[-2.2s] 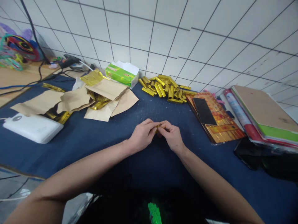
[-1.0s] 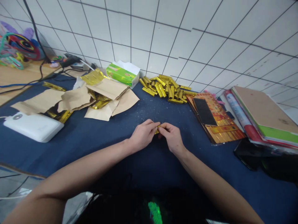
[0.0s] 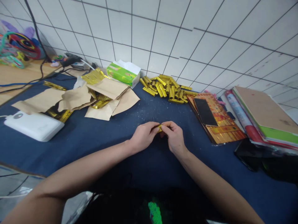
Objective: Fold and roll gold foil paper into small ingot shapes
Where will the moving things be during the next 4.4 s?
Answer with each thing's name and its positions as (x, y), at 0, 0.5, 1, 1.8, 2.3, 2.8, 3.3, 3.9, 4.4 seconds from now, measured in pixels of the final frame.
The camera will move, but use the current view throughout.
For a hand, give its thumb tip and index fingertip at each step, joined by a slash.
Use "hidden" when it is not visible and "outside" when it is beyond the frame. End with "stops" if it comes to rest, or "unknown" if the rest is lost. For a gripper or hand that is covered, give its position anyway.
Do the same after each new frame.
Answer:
folded gold foil ingot: (160, 129) (159, 130) (156, 124) (156, 125) (156, 127) (156, 125) (155, 127) (157, 126) (155, 122)
left hand: (158, 128)/(162, 126) (158, 127)/(161, 131) (158, 125)/(158, 121) (160, 125)/(159, 123) (160, 125)/(158, 124) (155, 120)/(154, 121) (155, 121)/(154, 124) (157, 123)/(156, 123) (157, 124)/(155, 117)
right hand: (161, 126)/(162, 127) (161, 126)/(161, 126) (165, 123)/(165, 120) (161, 127)/(159, 124) (161, 126)/(159, 125) (166, 122)/(160, 123) (162, 127)/(160, 126) (161, 126)/(160, 126) (162, 124)/(161, 120)

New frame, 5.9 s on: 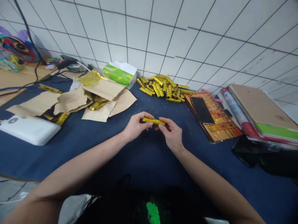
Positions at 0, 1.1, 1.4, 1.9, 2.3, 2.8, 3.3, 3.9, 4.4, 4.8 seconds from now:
left hand: (154, 124)/(153, 119) (156, 126)/(155, 122) (156, 125)/(154, 122) (155, 125)/(154, 124) (154, 122)/(153, 121) (152, 121)/(151, 118) (153, 121)/(151, 117) (153, 122)/(152, 120) (150, 118)/(149, 115) (151, 117)/(149, 113)
right hand: (159, 125)/(159, 119) (157, 127)/(156, 123) (156, 128)/(155, 122) (157, 125)/(155, 124) (159, 124)/(158, 121) (161, 121)/(162, 116) (158, 124)/(158, 118) (157, 125)/(155, 122) (159, 122)/(158, 119) (160, 118)/(159, 115)

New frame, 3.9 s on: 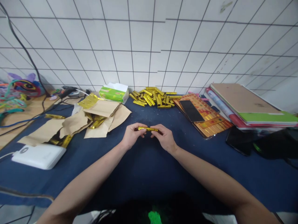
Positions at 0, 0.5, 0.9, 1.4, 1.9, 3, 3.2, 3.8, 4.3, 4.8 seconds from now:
folded gold foil ingot: (148, 129) (147, 127) (146, 125) (146, 124) (147, 126) (155, 147) (153, 150) (150, 145) (149, 141) (148, 142)
left hand: (147, 130)/(147, 128) (145, 127)/(143, 124) (145, 126)/(143, 122) (146, 127)/(146, 120) (148, 129)/(149, 125) (151, 136)/(149, 137) (153, 138)/(149, 139) (151, 133)/(149, 133) (151, 134)/(153, 132) (149, 133)/(157, 132)
right hand: (152, 132)/(150, 129) (153, 128)/(153, 126) (153, 125)/(153, 123) (151, 123)/(150, 120) (150, 127)/(150, 123) (149, 134)/(152, 136) (150, 137)/(153, 139) (150, 132)/(152, 135) stops

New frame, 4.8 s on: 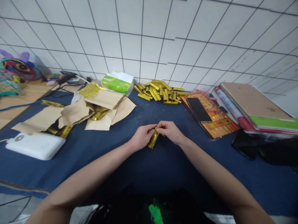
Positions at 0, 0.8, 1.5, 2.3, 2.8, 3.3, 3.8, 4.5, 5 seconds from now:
folded gold foil ingot: (153, 139) (155, 129) (152, 126) (153, 125) (159, 114) (165, 106) (164, 91) hidden hidden
left hand: (155, 130)/(163, 129) (156, 128)/(158, 124) (155, 125)/(153, 124) (152, 123)/(150, 123) (145, 116)/(143, 119) (148, 120)/(148, 123) (149, 121)/(149, 124) (150, 122)/(150, 124) (149, 124)/(150, 118)
right hand: (156, 130)/(157, 131) (156, 126)/(155, 121) (157, 125)/(156, 123) (157, 124)/(156, 121) (166, 117)/(166, 114) (168, 114)/(169, 109) (161, 95)/(160, 89) (136, 104)/(135, 105) (111, 107)/(112, 108)

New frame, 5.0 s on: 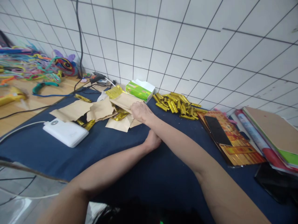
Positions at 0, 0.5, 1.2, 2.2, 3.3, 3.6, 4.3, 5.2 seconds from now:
brown-backed gold foil sheet: (127, 102) (132, 104) (203, 103) (172, 139) (169, 141) (169, 141) (170, 141) (173, 148)
left hand: (165, 134)/(167, 128) (166, 134)/(167, 136) (171, 141)/(174, 140) (164, 149)/(162, 152) (159, 144)/(157, 145) (160, 144)/(159, 142) (159, 144)/(157, 135) (160, 146)/(159, 143)
right hand: (131, 110)/(131, 111) (147, 105)/(146, 106) (211, 120)/(210, 118) (185, 154)/(183, 156) (180, 147)/(180, 151) (180, 148)/(179, 149) (170, 161)/(165, 153) (151, 195)/(152, 159)

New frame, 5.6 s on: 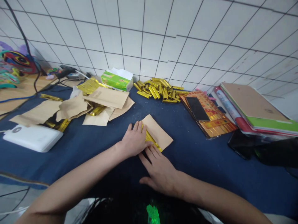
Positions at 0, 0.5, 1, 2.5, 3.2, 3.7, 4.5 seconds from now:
brown-backed gold foil sheet: (156, 133) (154, 135) (155, 139) (150, 144) (151, 138) (152, 123) (151, 125)
left hand: (151, 141)/(145, 126) (149, 142)/(146, 123) (150, 145)/(147, 123) (149, 123)/(148, 126) (149, 130)/(143, 134) (140, 116)/(137, 119) (137, 115)/(137, 119)
right hand: (139, 182)/(137, 150) (142, 199)/(131, 170) (145, 118)/(145, 117) (153, 122)/(155, 122) (155, 118)/(157, 120) (164, 109)/(164, 113) (164, 115)/(163, 119)

